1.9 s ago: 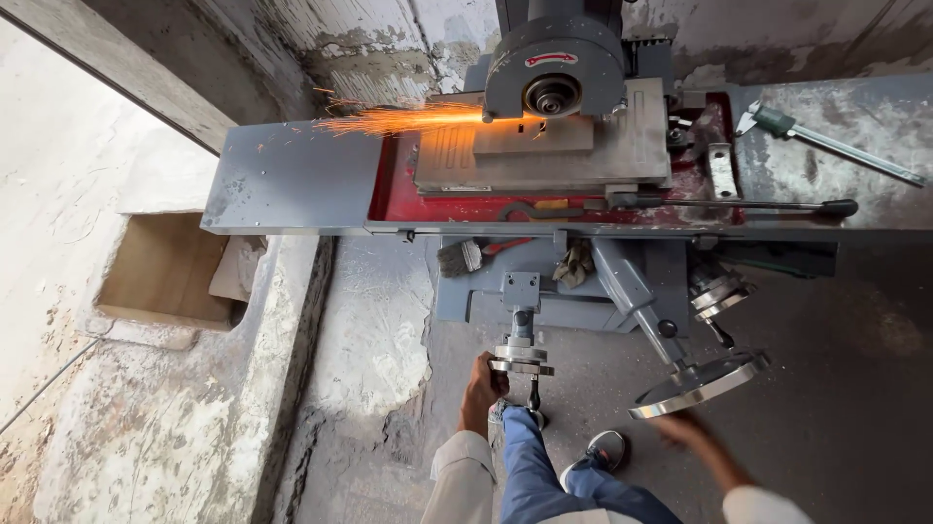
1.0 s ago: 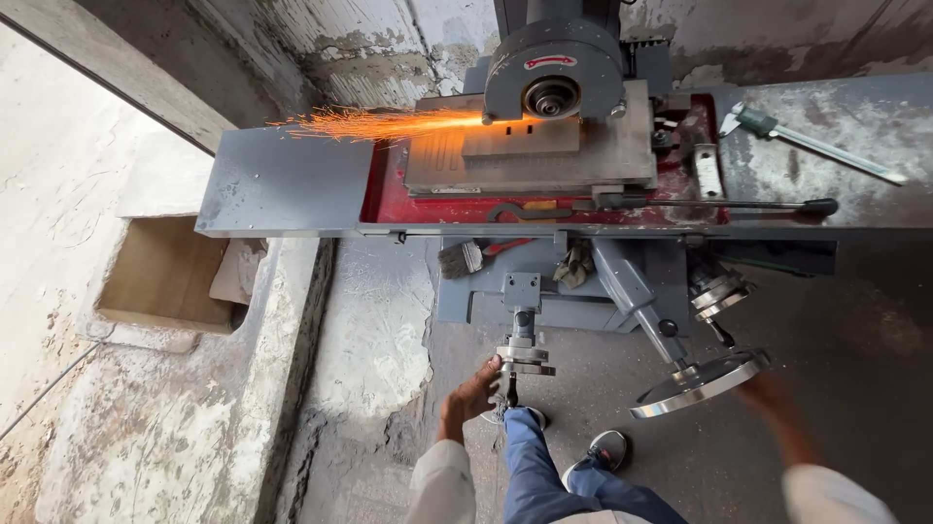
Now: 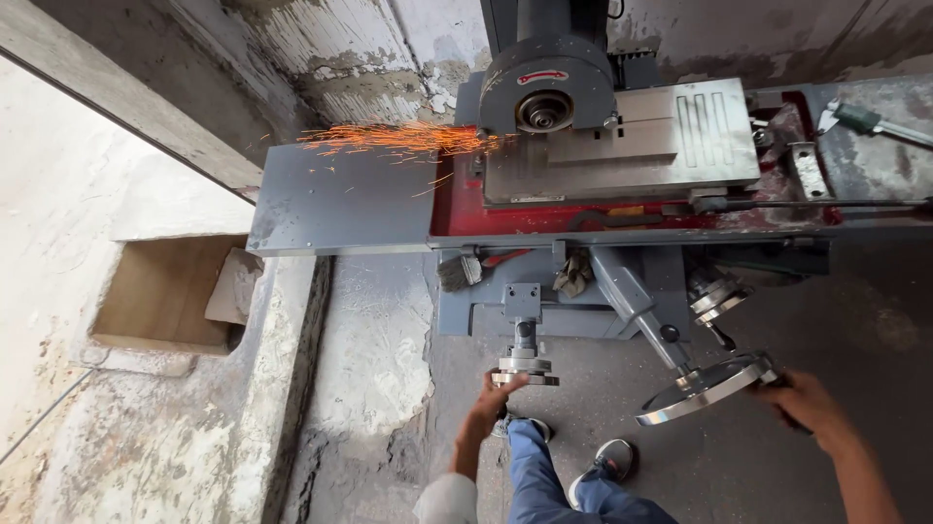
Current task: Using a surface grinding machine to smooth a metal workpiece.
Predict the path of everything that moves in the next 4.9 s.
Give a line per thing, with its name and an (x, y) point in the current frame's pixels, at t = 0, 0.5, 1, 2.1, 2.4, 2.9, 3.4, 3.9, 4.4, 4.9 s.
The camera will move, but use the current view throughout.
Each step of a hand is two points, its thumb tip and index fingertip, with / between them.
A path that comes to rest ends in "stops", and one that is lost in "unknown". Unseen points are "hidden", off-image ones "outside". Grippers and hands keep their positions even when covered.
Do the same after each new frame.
large chrome-rimmed handwheel: (704, 389) (694, 399) (687, 393) (693, 385) (691, 382) (689, 384) (690, 386) (685, 389) (696, 399) (699, 392)
left hand: (520, 378)/(508, 379) (528, 384)/(486, 375) (523, 383)/(481, 373) (466, 370)/(477, 384) (481, 360)/(516, 389) (528, 375)/(525, 381) (532, 372)/(526, 382) (533, 374)/(525, 382) (549, 377)/(532, 384) (543, 374)/(544, 382)
right hand: (742, 397)/(751, 404) (670, 415)/(681, 413) (647, 416)/(660, 423) (627, 436)/(641, 443) (705, 385)/(701, 384) (739, 388)/(747, 399) (694, 392)/(701, 384) (675, 395)/(687, 385) (621, 445)/(624, 455) (671, 413)/(687, 403)

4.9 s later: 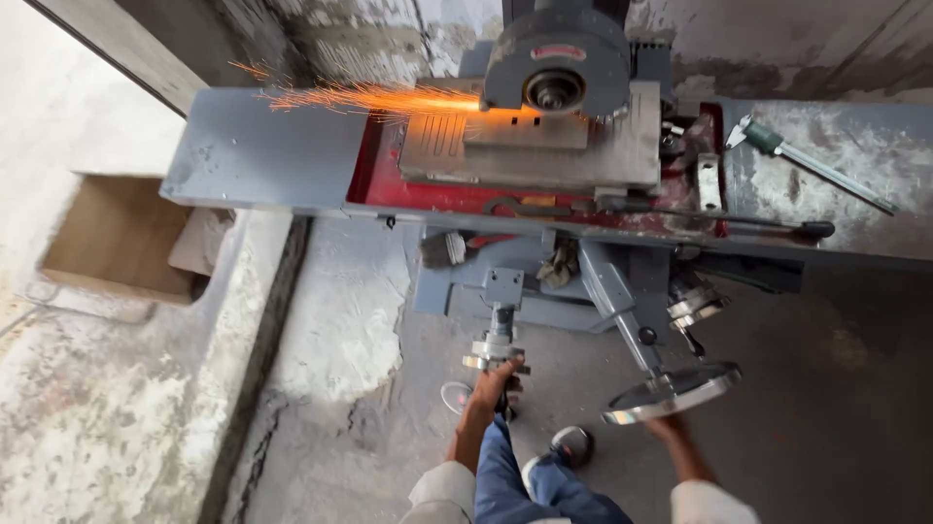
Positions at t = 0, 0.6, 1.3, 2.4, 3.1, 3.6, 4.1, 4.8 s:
left hand: (520, 361)/(520, 369) (522, 369)/(524, 374) (527, 374)/(497, 368) (533, 384)/(518, 373) (466, 352)/(472, 366) (472, 354)/(472, 364) (465, 350)/(475, 350) (473, 355)/(476, 364)
right hand: (643, 411)/(659, 402) (600, 445)/(596, 448) (608, 420)/(618, 418) (595, 436)/(605, 451) (608, 442)/(609, 443) (612, 439)/(617, 443) (651, 424)/(661, 438) (605, 430)/(611, 440)

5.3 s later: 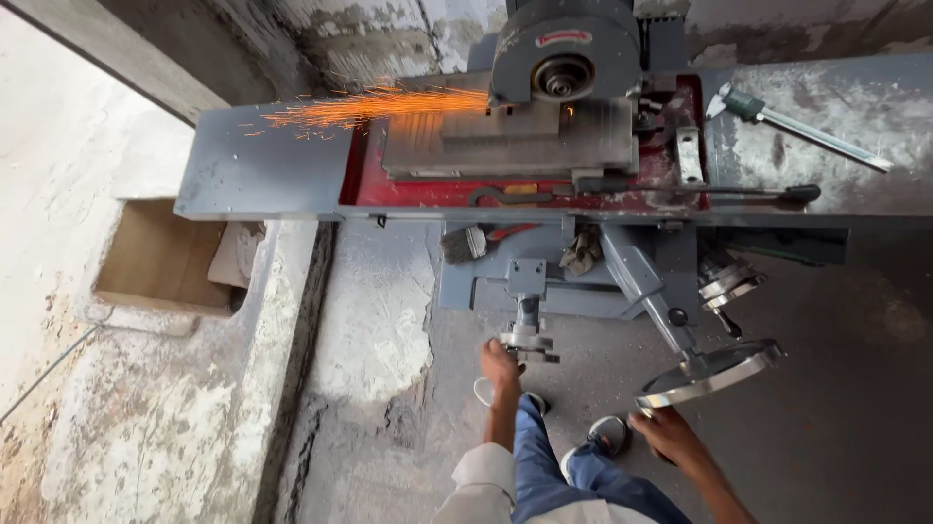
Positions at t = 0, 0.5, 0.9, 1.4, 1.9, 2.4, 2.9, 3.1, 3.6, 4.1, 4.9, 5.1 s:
left hand: (496, 342)/(501, 341) (507, 348)/(501, 344) (498, 347)/(508, 348) (515, 351)/(499, 343) (491, 340)/(489, 348) (520, 357)/(494, 341) (542, 361)/(495, 342) (546, 362)/(488, 344) (508, 351)/(521, 367) (508, 348)/(510, 367) (538, 359)/(532, 367) (510, 359)/(506, 372)
right hand: (636, 417)/(649, 433) (729, 370)/(740, 367) (736, 383)/(742, 388) (701, 402)/(720, 415) (638, 409)/(646, 416) (636, 421)/(639, 426) (654, 416)/(661, 432) (625, 417)/(634, 434) (662, 400)/(673, 403) (668, 392)/(683, 385) (629, 417)/(636, 423) (713, 372)/(724, 368)

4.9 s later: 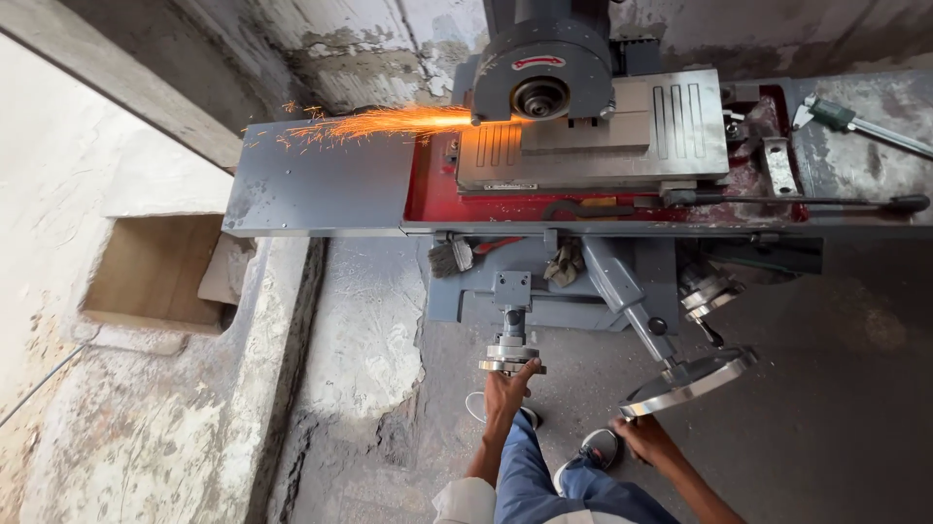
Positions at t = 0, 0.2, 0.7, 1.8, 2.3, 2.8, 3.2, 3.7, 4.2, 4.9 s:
large chrome-rimmed handwheel: (687, 383) (686, 374) (692, 375) (689, 379) (691, 378) (693, 382) (681, 366) (704, 375) (697, 381) (708, 387)
left hand: (536, 361)/(529, 369) (507, 362)/(502, 375) (522, 352)/(533, 362) (549, 358)/(536, 356) (548, 360)/(534, 356) (551, 361)/(508, 361) (544, 357)/(500, 357) (551, 380)/(543, 370) (550, 382)/(537, 367) (555, 390)/(544, 384)
right hand: (624, 417)/(630, 422) (701, 369)/(712, 365) (696, 380)/(705, 382) (636, 422)/(643, 429) (624, 428)/(622, 425) (687, 407)/(693, 419) (717, 360)/(729, 377) (737, 370)/(744, 379) (648, 426)/(652, 432) (735, 393)/(742, 393)

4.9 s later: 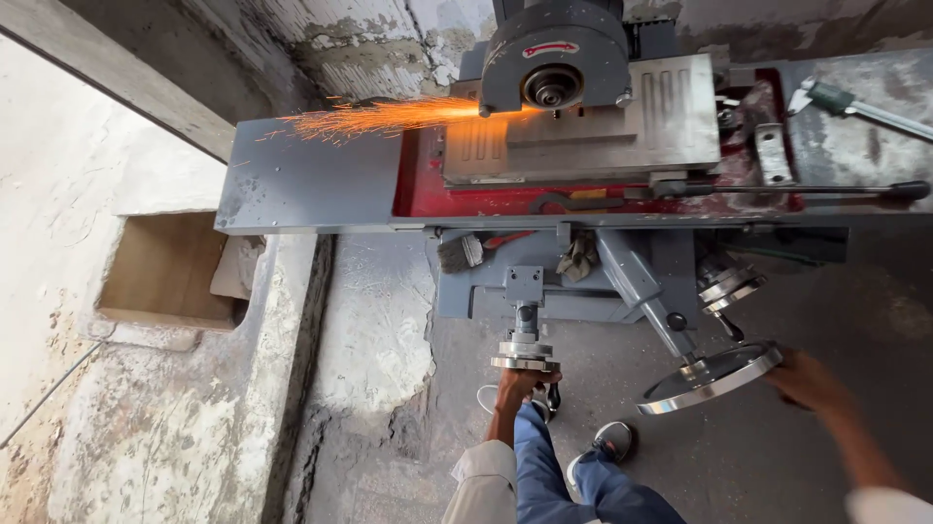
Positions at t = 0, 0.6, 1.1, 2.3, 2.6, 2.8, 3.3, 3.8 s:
left hand: (557, 378)/(546, 372) (542, 365)/(534, 364) (483, 355)/(491, 364) (493, 354)/(518, 379) (493, 358)/(502, 364) (489, 356)/(520, 368) (503, 357)/(525, 364) (505, 352)/(509, 352)
right hand: (737, 383)/(745, 384) (759, 369)/(773, 382) (737, 373)/(742, 361) (733, 397)/(744, 403) (652, 421)/(649, 416) (714, 420)/(726, 418) (682, 427)/(688, 439) (666, 422)/(682, 439)

